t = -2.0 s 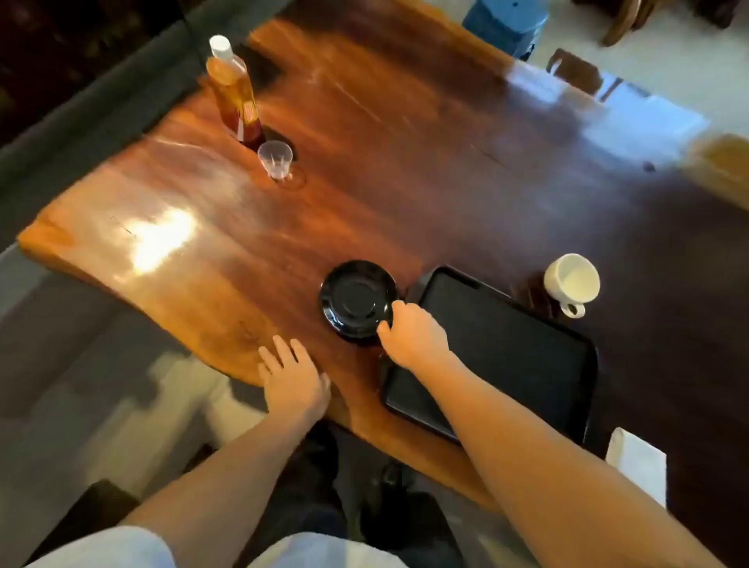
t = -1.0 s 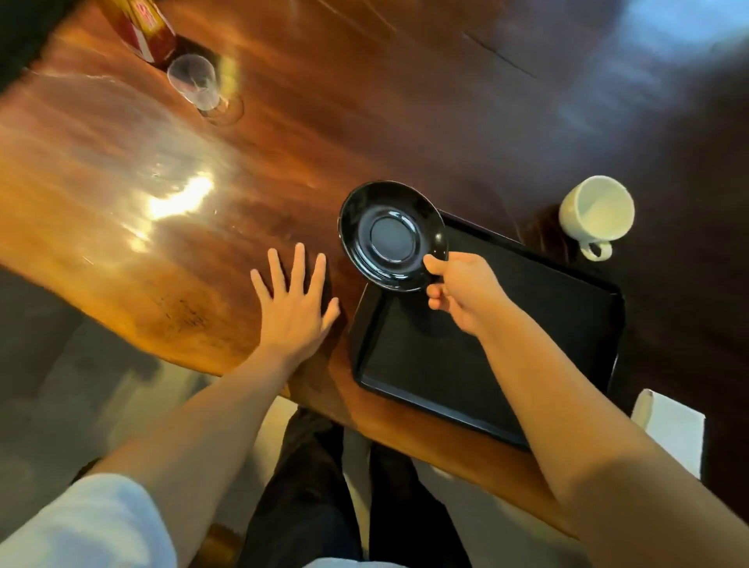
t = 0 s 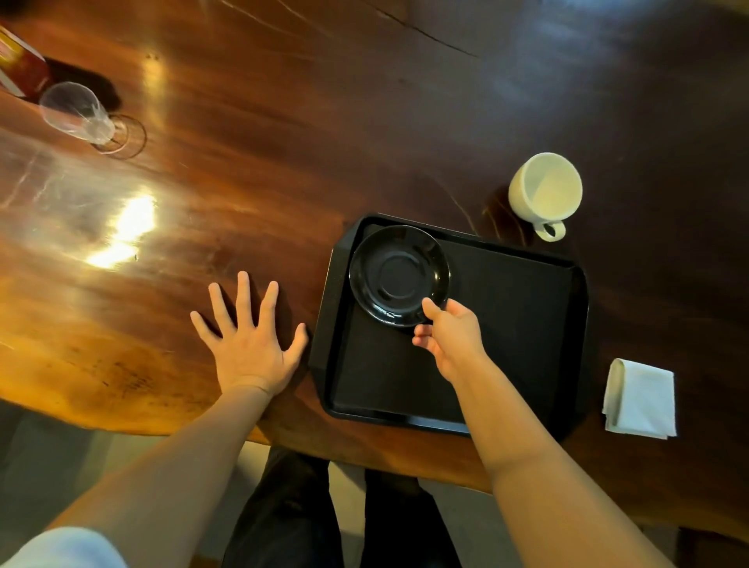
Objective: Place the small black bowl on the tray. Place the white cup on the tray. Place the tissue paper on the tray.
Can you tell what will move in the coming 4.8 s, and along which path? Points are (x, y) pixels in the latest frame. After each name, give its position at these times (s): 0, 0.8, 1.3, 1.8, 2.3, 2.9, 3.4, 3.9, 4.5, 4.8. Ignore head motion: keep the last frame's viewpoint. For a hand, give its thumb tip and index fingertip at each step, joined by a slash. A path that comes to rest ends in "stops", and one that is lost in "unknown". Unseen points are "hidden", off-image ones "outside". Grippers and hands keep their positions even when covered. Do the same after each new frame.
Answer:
white cup: (545, 191) (545, 190) (537, 185) (522, 180) (505, 253) (546, 288) (546, 294) (553, 296) stops
folded white tissue paper: (640, 399) (640, 399) (640, 399) (640, 399) (640, 399) (640, 399) (640, 399) (650, 408) (632, 407) (635, 415)
left hand: (301, 325)/(268, 286) (299, 326)/(266, 288) (300, 327)/(267, 289) (300, 327)/(267, 288) (300, 327)/(267, 287) (299, 327)/(267, 289) (297, 323)/(268, 286) (308, 393)/(283, 358) stops
right hand: (423, 303)/(418, 304) (549, 208)/(560, 213) (518, 204)/(517, 218) (500, 209)/(490, 217) (496, 289)/(494, 287) (533, 317)/(534, 315) (546, 324)/(545, 332) (648, 420)/(668, 425) (622, 426)/(645, 425) (642, 428)/(652, 425)

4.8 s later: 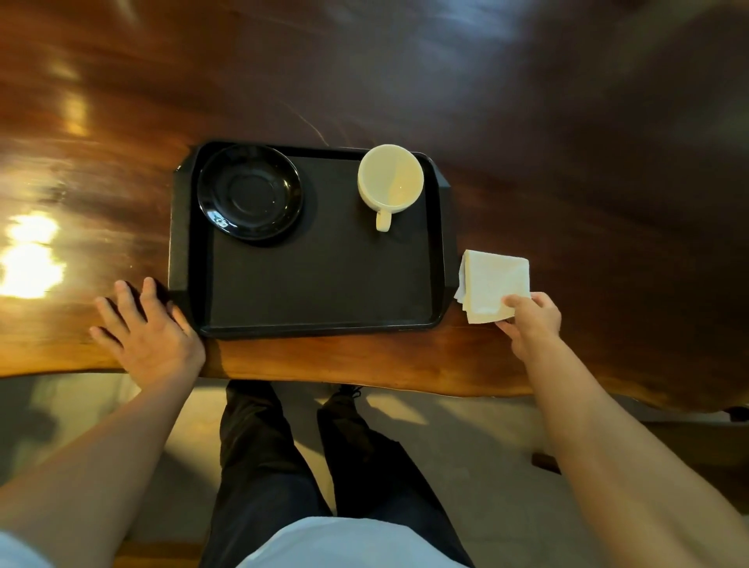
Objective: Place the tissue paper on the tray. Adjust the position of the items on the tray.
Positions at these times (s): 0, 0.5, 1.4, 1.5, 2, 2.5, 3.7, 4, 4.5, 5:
white cup: (390, 180) (390, 180) (390, 180) (390, 180) (390, 180) (390, 180) (390, 180) (390, 180) (398, 182) (421, 171)
folded white tissue paper: (494, 286) (437, 280) (327, 273) (326, 274) (325, 275) (324, 282) stops
left hand: (172, 310)/(145, 284) (166, 305)/(148, 286) (166, 300)/(147, 285) (166, 301)/(148, 285) (168, 302)/(148, 285) (163, 306)/(152, 296) (299, 307)/(269, 276) (306, 315)/(258, 260) stops
right hand: (505, 299)/(514, 294) (435, 299)/(441, 278) (342, 265)/(351, 269) (344, 268)/(354, 272) (349, 277)/(358, 272) (370, 303)/(376, 270) (412, 249)/(413, 241) (386, 228)/(396, 226) (385, 222)/(382, 229) (415, 209)/(418, 218)

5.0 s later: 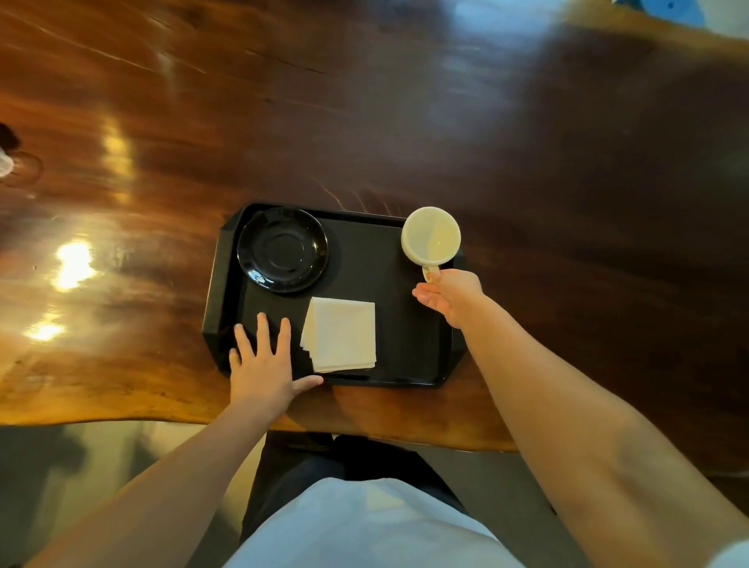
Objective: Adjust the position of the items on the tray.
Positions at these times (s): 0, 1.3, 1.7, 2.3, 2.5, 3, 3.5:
folded white tissue paper: (341, 335) (341, 335) (341, 335) (338, 334) (336, 338) (347, 319) (363, 323)
left hand: (324, 371)/(281, 314) (242, 385)/(182, 320) stops
right hand: (425, 273)/(427, 279) (306, 286)/(313, 289) (315, 274)/(318, 276) (351, 326)/(353, 295) (355, 332)/(359, 302) (378, 310)/(375, 303) (381, 351)/(381, 352)

